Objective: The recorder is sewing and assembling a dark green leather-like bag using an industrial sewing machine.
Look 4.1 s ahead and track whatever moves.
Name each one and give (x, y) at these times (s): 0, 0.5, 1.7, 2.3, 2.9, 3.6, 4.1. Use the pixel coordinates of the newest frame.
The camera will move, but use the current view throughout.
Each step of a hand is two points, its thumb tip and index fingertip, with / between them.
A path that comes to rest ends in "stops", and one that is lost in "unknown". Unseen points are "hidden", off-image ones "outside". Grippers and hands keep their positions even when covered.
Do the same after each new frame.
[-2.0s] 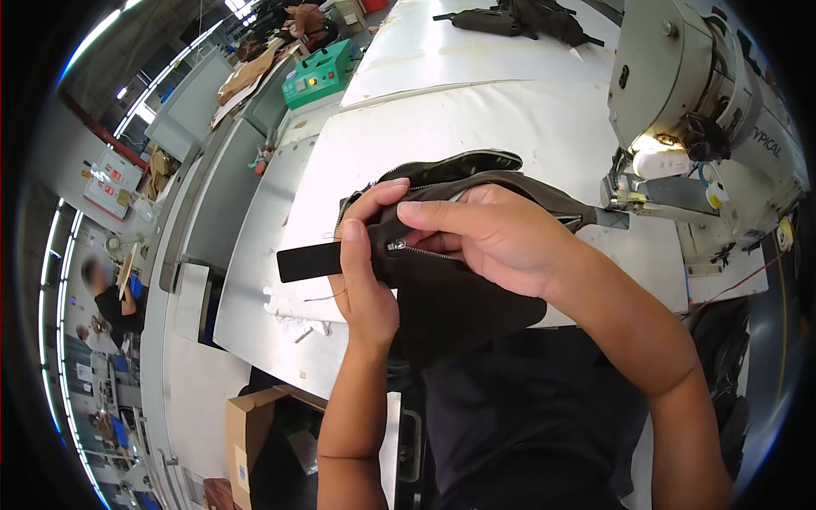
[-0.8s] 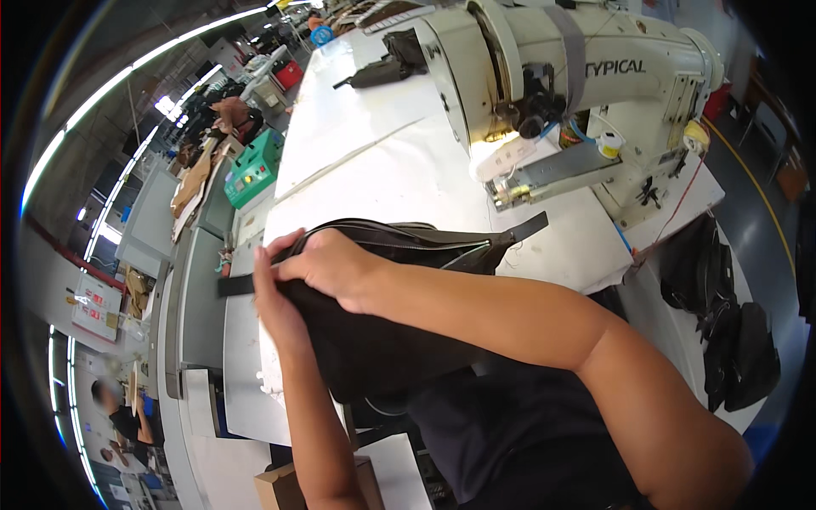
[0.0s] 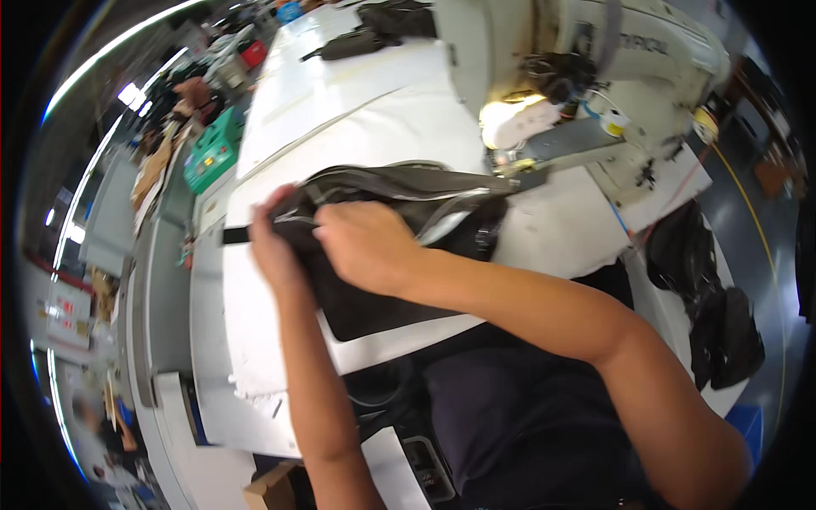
dark green zippered bag: (395, 242) (393, 218) (521, 220) (531, 216) (530, 218) (546, 218) (546, 218)
left hand: (255, 207)/(286, 187) (294, 188)/(314, 182) (428, 159)/(449, 146) (455, 164)/(478, 153) (458, 156)/(485, 154) (468, 166)/(479, 152) (466, 166)/(480, 170)
right hand: (320, 237)/(331, 232) (344, 193)/(359, 206) (514, 177)/(521, 178) (533, 179)/(539, 180) (528, 169)/(542, 181) (530, 172)/(544, 167) (533, 176)/(542, 166)

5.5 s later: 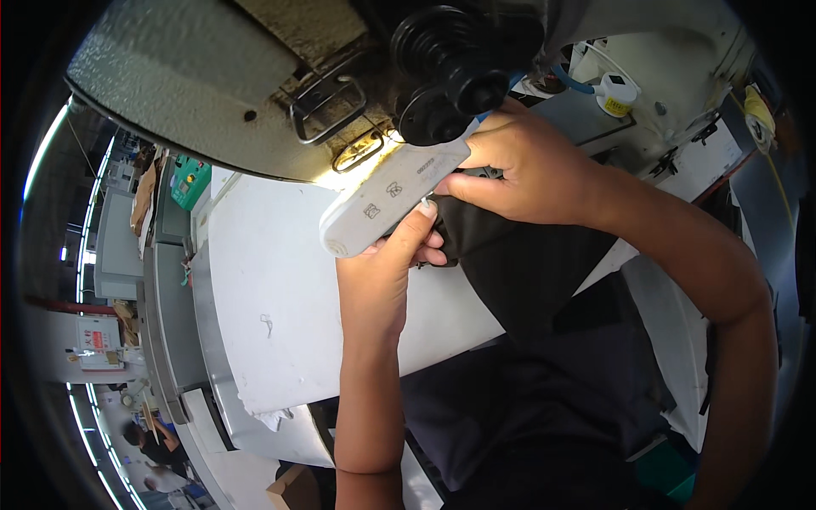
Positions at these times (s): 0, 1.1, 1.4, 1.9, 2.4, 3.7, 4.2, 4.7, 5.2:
left hand: (428, 204)/(405, 188) (413, 205)/(404, 187) (405, 204)/(402, 187) (421, 203)/(403, 181) (421, 203)/(406, 181) (424, 201)/(411, 180) (435, 202)/(413, 175) (425, 198)/(403, 168) (428, 199)/(410, 172)

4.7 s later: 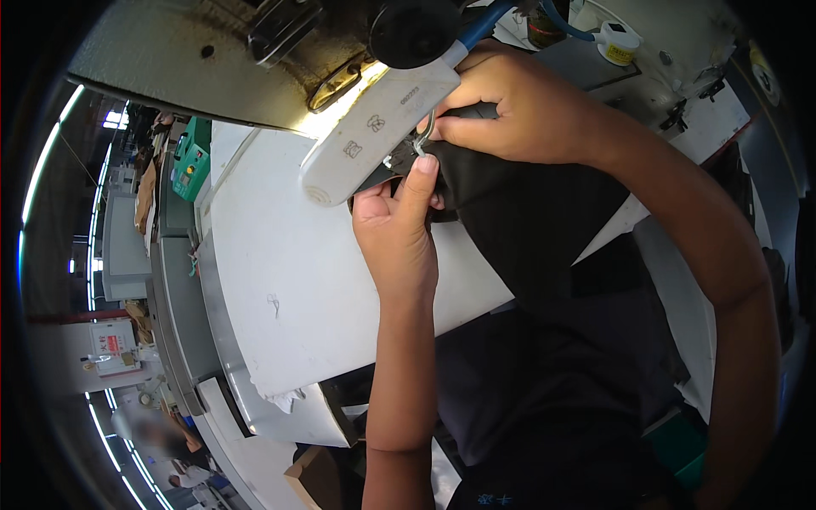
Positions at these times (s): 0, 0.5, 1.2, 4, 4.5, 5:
dark green zippered bag: (523, 198) (530, 193) (522, 195) (516, 181) stops
left hand: (423, 155)/(399, 128) (427, 156)/(406, 132) (381, 154)/(405, 141) (380, 167)/(402, 166) (383, 167)/(403, 170) (386, 158)/(406, 156)

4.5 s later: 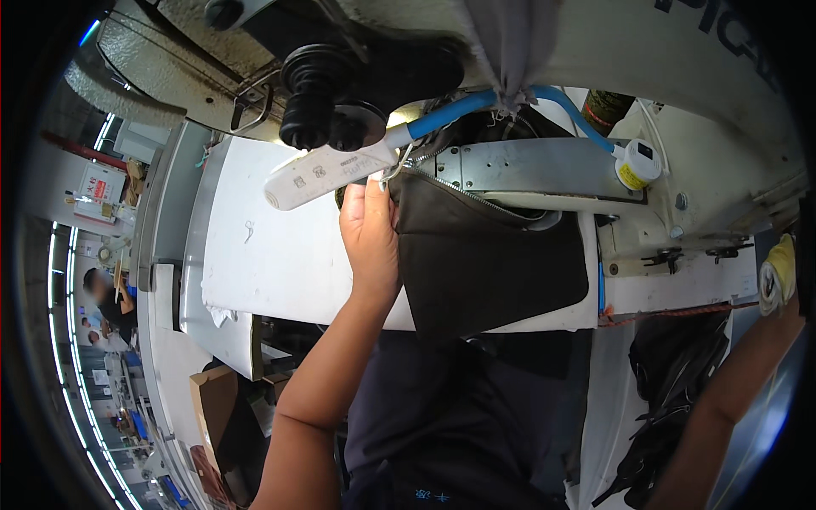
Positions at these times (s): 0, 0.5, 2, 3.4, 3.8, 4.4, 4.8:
dark green zippered bag: (482, 240) (480, 235) (472, 236) (466, 233) (439, 253) (445, 236) (439, 234)
left hand: (372, 172)/(388, 182) (378, 166)/(396, 172) (378, 158)/(414, 147) (419, 218)/(398, 177) (408, 202)/(398, 181) (395, 141)/(405, 126) (411, 125)/(431, 111)

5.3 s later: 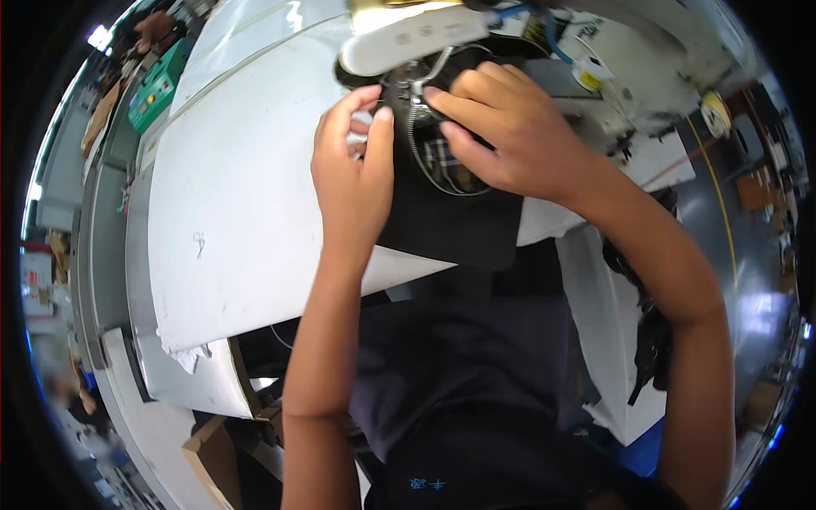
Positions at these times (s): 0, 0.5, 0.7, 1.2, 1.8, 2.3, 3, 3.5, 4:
dark green zippered bag: (446, 166) (450, 166) (456, 169) (451, 150) (422, 190) (426, 188) (419, 186) (388, 172) (389, 176)
left hand: (387, 111)/(380, 93) (416, 159)/(387, 106) (419, 138)/(395, 93) (407, 172)/(383, 123) (386, 155)/(378, 122) (371, 161)/(373, 123) (378, 139)/(377, 106) (369, 124)/(371, 105) (378, 119)/(382, 102)
right hand: (452, 130)/(440, 106) (441, 117)/(428, 102) (443, 109)/(430, 96) (443, 187)/(449, 190) (408, 133)/(396, 151) (397, 146)/(410, 157) (392, 133)/(411, 163) (395, 127)/(398, 157) (395, 124)/(405, 156)

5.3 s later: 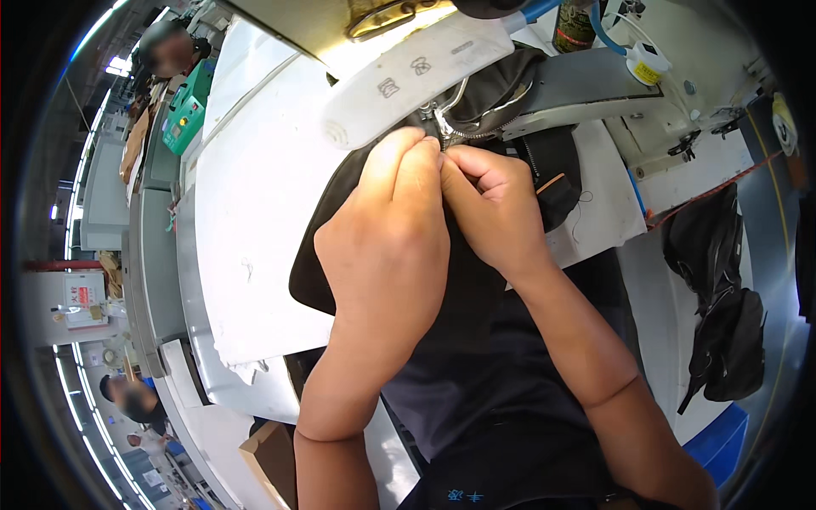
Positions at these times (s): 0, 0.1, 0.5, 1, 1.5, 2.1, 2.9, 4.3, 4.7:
dark green zippered bag: (446, 217) (444, 218) (449, 215) (452, 222) (458, 213) (453, 209) (472, 210) (459, 204) (461, 204)
left hand: (430, 169)/(428, 144) (428, 172)/(424, 147) (426, 173)/(427, 147) (439, 167)/(434, 147) (438, 175)/(430, 144) (414, 182)/(428, 141) (438, 184)/(440, 145) (421, 177)/(430, 140) (426, 184)/(431, 142)

